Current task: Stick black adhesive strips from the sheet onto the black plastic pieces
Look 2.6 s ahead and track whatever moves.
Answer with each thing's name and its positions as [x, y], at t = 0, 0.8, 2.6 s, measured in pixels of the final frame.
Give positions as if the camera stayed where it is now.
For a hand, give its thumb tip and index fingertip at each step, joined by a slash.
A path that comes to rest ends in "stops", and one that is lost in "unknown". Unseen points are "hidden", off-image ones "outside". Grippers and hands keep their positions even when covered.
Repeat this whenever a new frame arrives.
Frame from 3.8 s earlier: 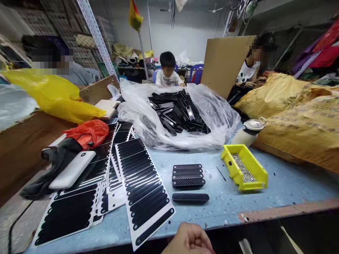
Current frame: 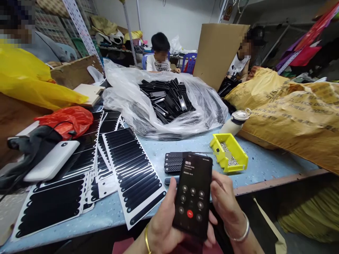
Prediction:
black smartphone: [193, 195] [174, 198] outside
left hand: [175, 176]/[215, 207] [163, 183]/[190, 214] outside
right hand: [212, 181]/[197, 172] [202, 194]/[192, 182] unknown

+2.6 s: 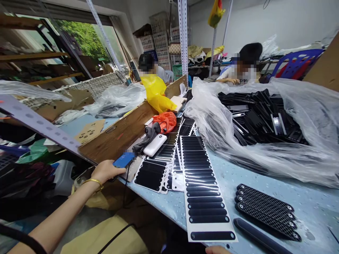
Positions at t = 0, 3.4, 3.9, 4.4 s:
dark grey cloth: [147, 138] [132, 156] stops
left hand: [124, 167]/[116, 170] [133, 158]/[139, 152] unknown

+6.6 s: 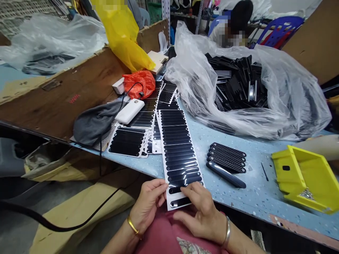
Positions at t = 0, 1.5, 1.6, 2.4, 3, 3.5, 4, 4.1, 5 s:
black adhesive strip: [184, 183] [184, 175] [211, 177] [225, 190] [233, 183] [237, 184] [243, 163] [242, 169] [228, 167]
smooth black plastic piece: [226, 175] [226, 175] [226, 175] [226, 175] [226, 175] [226, 175] [223, 172] [220, 176] [218, 183]
left hand: [171, 184]/[171, 189] [166, 173]/[164, 180] [161, 171]/[159, 175] [211, 172]/[206, 167] [229, 172]/[220, 167] [228, 172]/[222, 168] [213, 159]/[209, 160] [211, 164]/[209, 163] [212, 164]/[213, 158]
right hand: [178, 205]/[179, 190] [204, 174]/[203, 177] [227, 178]/[224, 178] [245, 204]/[238, 184] [240, 191]/[235, 181] [248, 192]/[243, 186] [249, 173]/[247, 169] [248, 180]/[244, 176] [246, 177]/[243, 172]

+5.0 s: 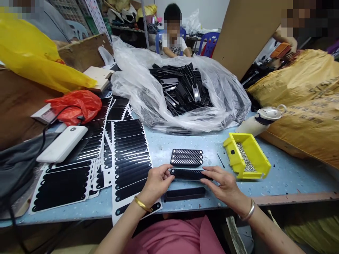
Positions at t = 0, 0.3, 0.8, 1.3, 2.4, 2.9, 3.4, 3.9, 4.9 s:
left hand: [174, 176]/[175, 169] [174, 175]/[176, 169] [175, 175]/[176, 169] [174, 169]/[175, 169] [176, 168]/[175, 169] [176, 168]/[175, 169] [177, 168]/[175, 168] [179, 171]/[179, 164] [187, 175]/[188, 169]
right hand: [203, 178]/[201, 174] [198, 175]/[194, 171] [196, 174]/[193, 172] [196, 173]/[192, 171] [196, 177]/[193, 169] [197, 177]/[194, 169] [198, 178]/[196, 166] [201, 175]/[201, 171] [202, 169]/[201, 176]

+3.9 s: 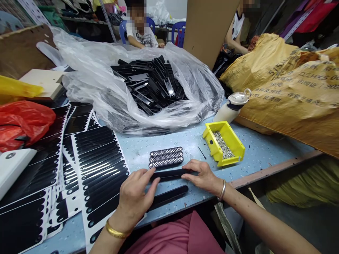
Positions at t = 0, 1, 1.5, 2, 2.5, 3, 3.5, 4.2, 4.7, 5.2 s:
white sheet of black adhesive strips: [103, 178] [103, 178] [103, 178] [107, 185] [107, 189] [109, 187] [110, 183] [101, 186] [84, 193] [85, 193]
black adhesive strip: [169, 174] [172, 175] [164, 191] stops
black adhesive strip: [104, 214] [104, 214] [104, 214] [104, 214] [104, 214] [115, 218] [115, 217] [99, 217] [84, 218] [105, 205]
black lattice plastic piece: [169, 176] [172, 177] [164, 192] stops
left hand: [156, 177]/[156, 169] [166, 179]/[167, 172] [114, 194]/[115, 188] [64, 226]/[66, 220] [84, 231]/[86, 241] [89, 223]/[94, 236] [93, 218]/[95, 231] [79, 221]/[79, 232] [56, 229]/[57, 224] [104, 212]/[102, 220]
right hand: [182, 175]/[182, 170] [182, 168]/[182, 176] [204, 157]/[200, 156] [131, 196]/[131, 199] [121, 209]/[127, 204] [96, 219]/[108, 222] [103, 219]/[109, 221] [112, 198]/[111, 205] [102, 203]/[110, 207] [105, 202]/[112, 205]

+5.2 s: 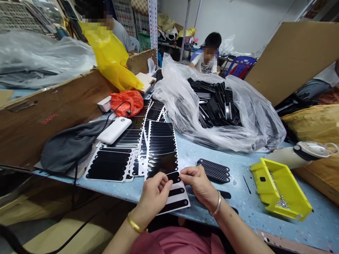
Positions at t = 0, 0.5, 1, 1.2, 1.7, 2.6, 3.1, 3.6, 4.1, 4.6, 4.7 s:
white sheet of black adhesive strips: [163, 162] [164, 163] [163, 162] [161, 161] [162, 151] stops
black adhesive strip: [172, 178] [172, 175] [166, 174] [113, 160] [181, 161] [234, 167] [237, 179] [215, 174] [212, 176] stops
left hand: [172, 182]/[168, 187] [179, 174]/[167, 183] [160, 174]/[159, 181] [114, 165]/[112, 166] [171, 174]/[172, 180] [211, 181]/[219, 191] [198, 171]/[199, 167] [200, 173]/[203, 173] stops
right hand: [178, 176]/[178, 180] [177, 175]/[177, 181] [180, 171]/[179, 178] [180, 171]/[179, 178] [193, 173]/[188, 169] [231, 177]/[227, 173] [241, 184]/[238, 180] [232, 180]/[227, 178] [226, 180]/[221, 180] [223, 180]/[219, 180] [222, 180]/[218, 179]

